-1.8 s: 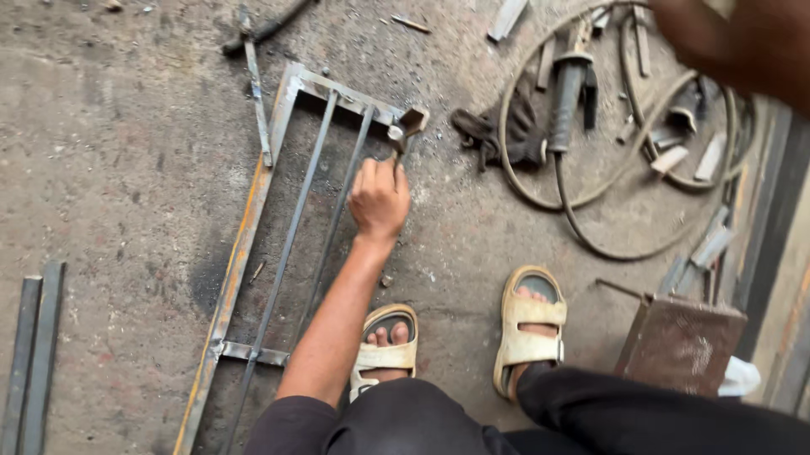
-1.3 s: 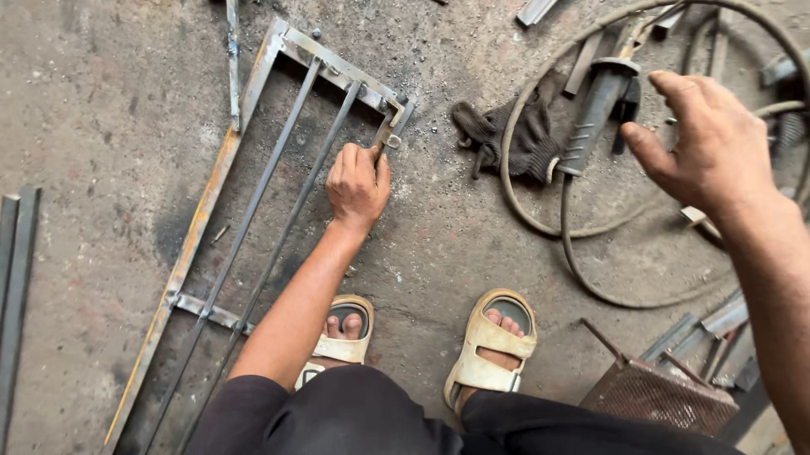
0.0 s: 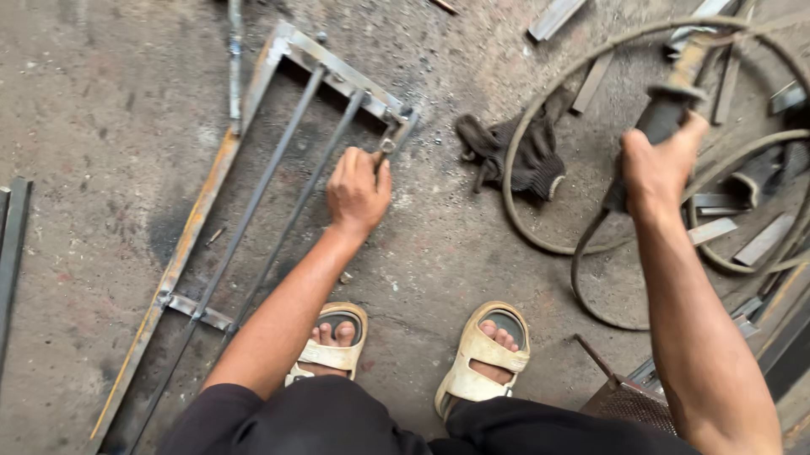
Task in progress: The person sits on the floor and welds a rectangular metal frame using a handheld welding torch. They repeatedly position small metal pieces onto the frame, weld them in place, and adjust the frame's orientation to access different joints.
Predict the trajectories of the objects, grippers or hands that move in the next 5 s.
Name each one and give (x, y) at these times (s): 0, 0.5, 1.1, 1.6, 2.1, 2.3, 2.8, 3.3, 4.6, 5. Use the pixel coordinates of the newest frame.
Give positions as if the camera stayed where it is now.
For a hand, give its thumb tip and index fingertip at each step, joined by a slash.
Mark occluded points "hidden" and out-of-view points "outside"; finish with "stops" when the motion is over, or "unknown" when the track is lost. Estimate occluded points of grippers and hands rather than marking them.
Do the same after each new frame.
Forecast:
welding electrode holder: (661, 124) (430, 258) (405, 237) (408, 237) (411, 237) (404, 239) (640, 155) (659, 119) (626, 140) (625, 141)
metal try square: (385, 148) (328, 192) (341, 189) (344, 187) (346, 187) (349, 186) (396, 151) (381, 155) (373, 151) (367, 150)
left hand: (386, 162)/(376, 166) (345, 209)/(340, 207) (352, 208)/(347, 205) (355, 207)/(348, 207) (356, 207)/(349, 208) (358, 206)/(353, 204) (388, 169)/(377, 168) (381, 168)/(371, 169) (380, 160)/(368, 167) (377, 160)/(366, 168)
right hand: (633, 131)/(680, 106) (427, 289)/(442, 241) (401, 256)/(421, 216) (404, 255)/(422, 216) (408, 255)/(427, 219) (404, 263)/(413, 225) (621, 182)/(643, 150) (639, 146)/(675, 120) (606, 168)/(642, 132) (606, 166)/(642, 129)

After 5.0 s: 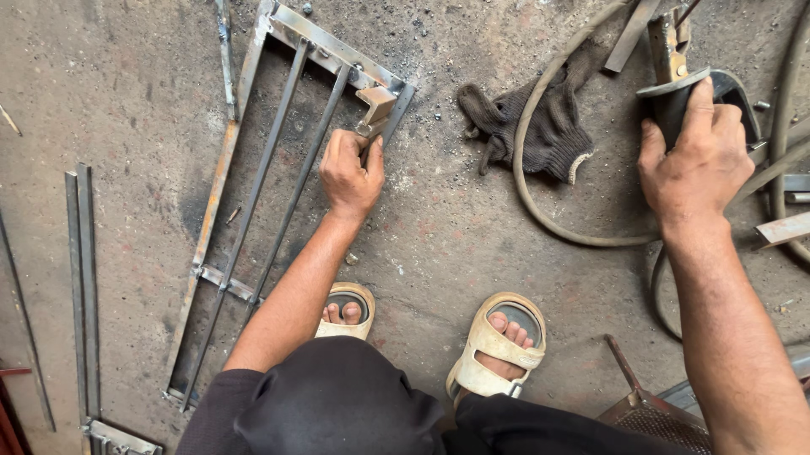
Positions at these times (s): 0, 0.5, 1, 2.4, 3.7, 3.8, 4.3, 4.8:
welding electrode holder: (681, 107) (681, 126) stops
metal try square: (367, 129) (403, 186) (391, 178) (342, 208) (382, 112) (374, 115) stops
left hand: (378, 139)/(365, 148) (421, 204)/(416, 204) (351, 220)/(310, 182) (225, 267)/(202, 250) (381, 131)/(369, 131) stops
right hand: (655, 140)/(706, 90) (437, 214)/(423, 192) (413, 170)/(419, 187) (370, 185)/(379, 202) (447, 164)/(453, 165) (451, 160)/(455, 160) (442, 158)/(450, 156) (449, 159)/(456, 157)

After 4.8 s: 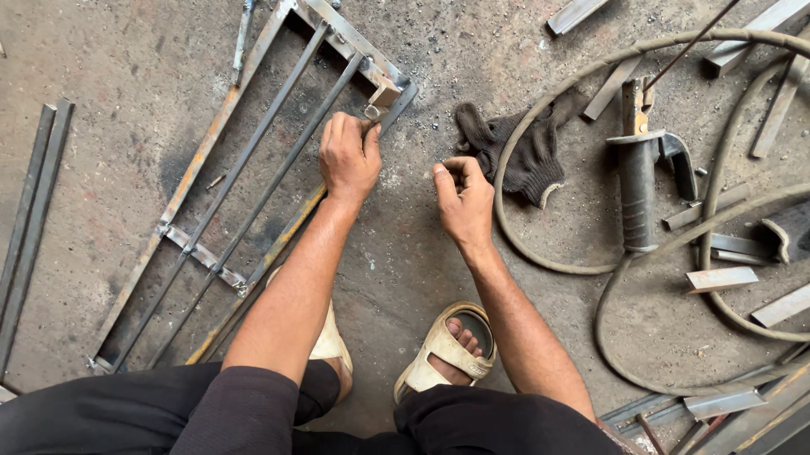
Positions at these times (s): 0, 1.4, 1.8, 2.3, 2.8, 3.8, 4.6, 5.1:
metal try square: (371, 114) (370, 111) (371, 118) (407, 137) (362, 162) (413, 149) (373, 113) (369, 111)
left hand: (378, 128)/(365, 132) (379, 124)/(364, 133) (388, 131)/(376, 146) (377, 170)/(364, 163) (348, 177)/(295, 157) (427, 153)/(439, 164) (376, 134)/(370, 126) (377, 124)/(365, 119)
right hand: (438, 166)/(444, 167) (437, 169)/(442, 170) (424, 171)/(422, 162) (430, 144)/(426, 158) (383, 148)/(389, 166) (440, 156)/(427, 177) (446, 162)/(444, 173) (438, 165)/(438, 171)

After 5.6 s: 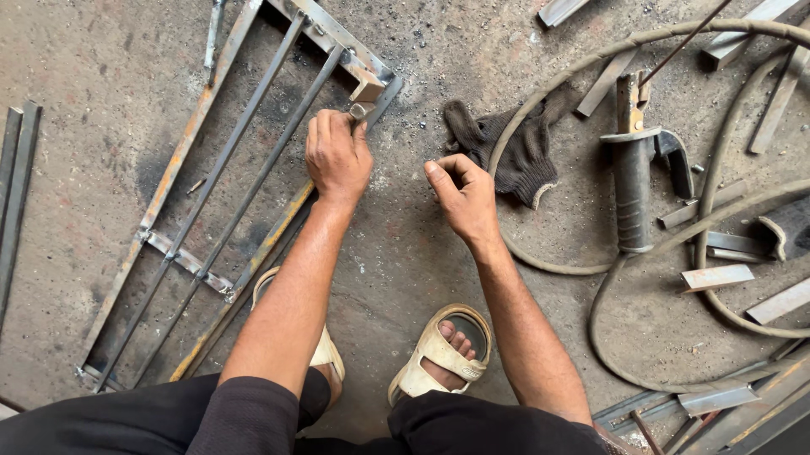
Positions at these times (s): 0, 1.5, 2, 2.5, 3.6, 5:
welding electrode holder: (632, 172) (632, 172) (632, 172) (668, 177) (420, 226) (413, 222)
metal try square: (357, 112) (357, 108) (345, 96) hidden outside (134, 5)
left hand: (363, 123)/(350, 122) (362, 122)/(351, 124) (359, 118)/(348, 120) outside outside outside
right hand: (429, 166)/(431, 172) (427, 168)/(431, 170) (581, 148)/(617, 143) (624, 168)/(679, 170) (443, 217)/(415, 216) (439, 215)/(407, 218)

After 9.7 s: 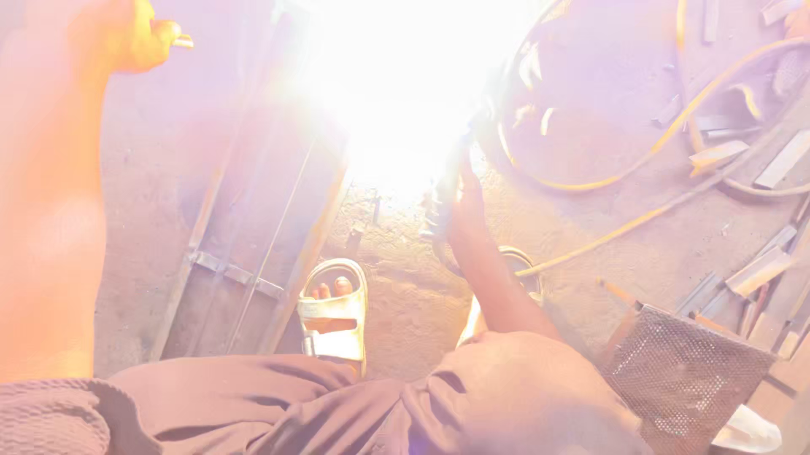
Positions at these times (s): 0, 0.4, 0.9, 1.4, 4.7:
welding electrode holder: (445, 177) (442, 168) (441, 170) (441, 171) (428, 172)
right hand: (472, 150)/(439, 154) (465, 151)/(431, 157) (463, 150)/(431, 157) (463, 154)/(430, 158) (450, 154)/(426, 168)

